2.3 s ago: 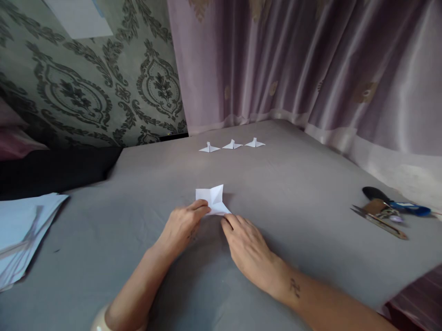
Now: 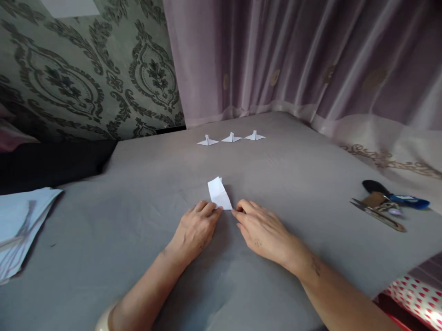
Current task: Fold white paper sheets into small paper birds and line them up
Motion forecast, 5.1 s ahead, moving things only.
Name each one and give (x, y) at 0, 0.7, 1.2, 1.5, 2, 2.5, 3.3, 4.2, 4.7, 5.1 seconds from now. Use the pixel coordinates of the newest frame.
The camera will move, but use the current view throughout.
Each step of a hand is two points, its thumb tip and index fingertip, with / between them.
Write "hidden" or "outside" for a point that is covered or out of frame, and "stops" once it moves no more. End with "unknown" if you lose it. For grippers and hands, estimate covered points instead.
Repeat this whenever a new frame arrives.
partly folded white paper: (220, 195) (219, 195) (218, 196) (218, 196) (210, 194) (205, 196) (212, 199) (214, 199) (211, 202) (210, 201)
left hand: (215, 218)/(223, 209) (209, 225)/(220, 216) (205, 228)/(213, 222) (211, 214)/(213, 219) (196, 206)/(203, 195) (199, 206)/(203, 209) (213, 216)/(215, 217) (215, 206)/(214, 211) (213, 226)/(215, 226) (214, 214)/(214, 218)
right hand: (244, 222)/(234, 222) (224, 225)/(218, 207) (229, 223)/(226, 214) (238, 207)/(236, 213) (218, 210)/(211, 200) (222, 211)/(209, 206) (229, 213)/(224, 213) (230, 208)/(230, 212) (231, 216)/(229, 217) (231, 211)/(230, 215)

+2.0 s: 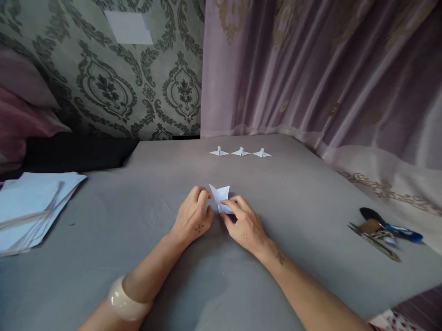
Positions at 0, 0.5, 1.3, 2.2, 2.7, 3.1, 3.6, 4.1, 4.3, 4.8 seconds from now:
left hand: (207, 207)/(213, 198) (209, 207)/(212, 211) (220, 219)/(222, 221) (223, 210)/(221, 215) (219, 228)/(221, 229) (222, 217)/(220, 222) (223, 215)/(220, 220) (208, 214)/(212, 218) (211, 212)/(215, 218) (218, 210)/(224, 200)
right hand: (226, 213)/(221, 204) (229, 215)/(218, 209) (234, 218)/(229, 218) (236, 214)/(235, 218) (236, 221)/(235, 223) (236, 217)/(235, 221) (241, 214)/(235, 217) (239, 226)/(224, 225) (238, 227)/(223, 222) (240, 231)/(225, 227)

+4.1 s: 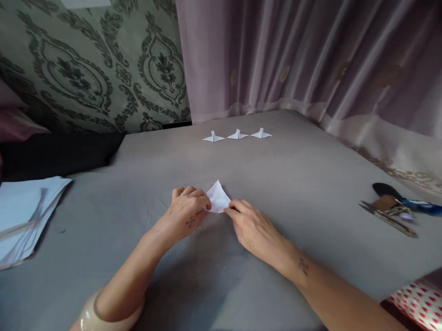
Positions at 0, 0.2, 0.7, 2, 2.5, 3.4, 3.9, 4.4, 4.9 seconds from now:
partly folded white paper: (217, 198) (217, 197) (221, 197) (221, 196) (218, 196) (218, 199) (214, 188) (210, 196) (210, 194)
left hand: (204, 208)/(209, 211) (206, 206)/(212, 212) (214, 203)/(220, 191) (219, 222)/(228, 213) (201, 229)/(213, 224) (199, 197)/(209, 185) (204, 200)/(209, 201) (212, 213)/(216, 217) (212, 212)/(215, 215)
right hand: (238, 218)/(223, 218) (238, 219)/(221, 215) (241, 223)/(224, 219) (250, 204)/(236, 207) (229, 224)/(218, 218) (232, 203)/(232, 196) (236, 204)/(229, 194) (231, 213)/(222, 212) (228, 210)/(227, 211)

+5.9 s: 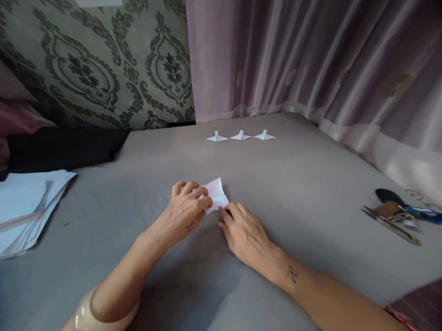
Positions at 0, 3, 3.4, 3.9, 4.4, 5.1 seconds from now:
left hand: (204, 207)/(210, 209) (198, 224)/(221, 214) (197, 222)/(224, 213) (201, 225)/(224, 218) (207, 226)/(228, 212) (205, 215)/(215, 217)
right hand: (222, 223)/(218, 213) (231, 207)/(235, 216) (241, 203)/(237, 206) (237, 219)/(222, 212) (247, 220)/(232, 217) (223, 206)/(223, 204)

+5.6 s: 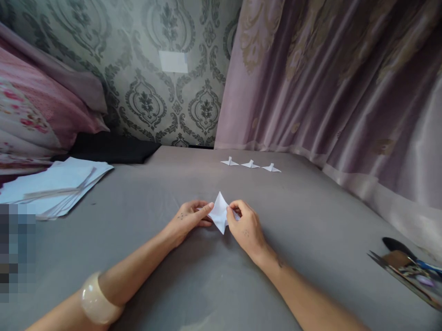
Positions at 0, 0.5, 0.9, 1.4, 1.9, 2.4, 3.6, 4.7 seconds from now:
left hand: (216, 204)/(214, 206) (224, 214)/(227, 204) (221, 212)/(226, 206) (222, 211)/(228, 209) (220, 213)/(222, 214) (215, 210)/(219, 214) (206, 212)/(215, 208) (216, 215)/(220, 215)
right hand: (230, 209)/(228, 209) (236, 210)/(237, 208) (237, 212)/(232, 207) (235, 211)/(232, 208) (227, 211)/(229, 206) (230, 207)/(228, 209) (227, 211)/(225, 206) (224, 215)/(219, 212)

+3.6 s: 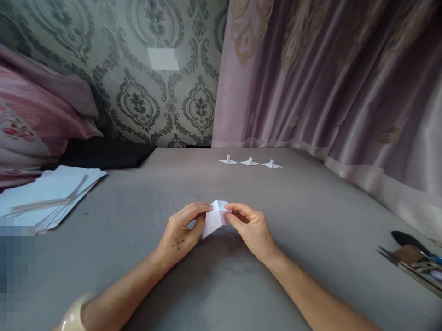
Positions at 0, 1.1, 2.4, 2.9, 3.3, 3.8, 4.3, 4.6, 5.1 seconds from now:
partly folded white paper: (215, 216) (218, 213) (216, 224) (217, 222) (219, 215) (220, 216) (216, 217) (218, 217) (217, 225)
left hand: (203, 216)/(213, 211) (214, 219)/(218, 219) (217, 222)/(218, 224) (215, 224)/(215, 225) (214, 222)/(221, 219) (215, 222)/(220, 221) (215, 221)/(216, 215) (215, 221)/(217, 222) (217, 219)/(212, 226)
right hand: (226, 214)/(224, 209) (223, 218)/(218, 216) (226, 223)/(220, 222) (225, 225)/(218, 225) (226, 224)/(219, 222) (224, 226)/(220, 221) (226, 222)/(223, 224) (226, 222)/(222, 226) (225, 222)/(227, 224)

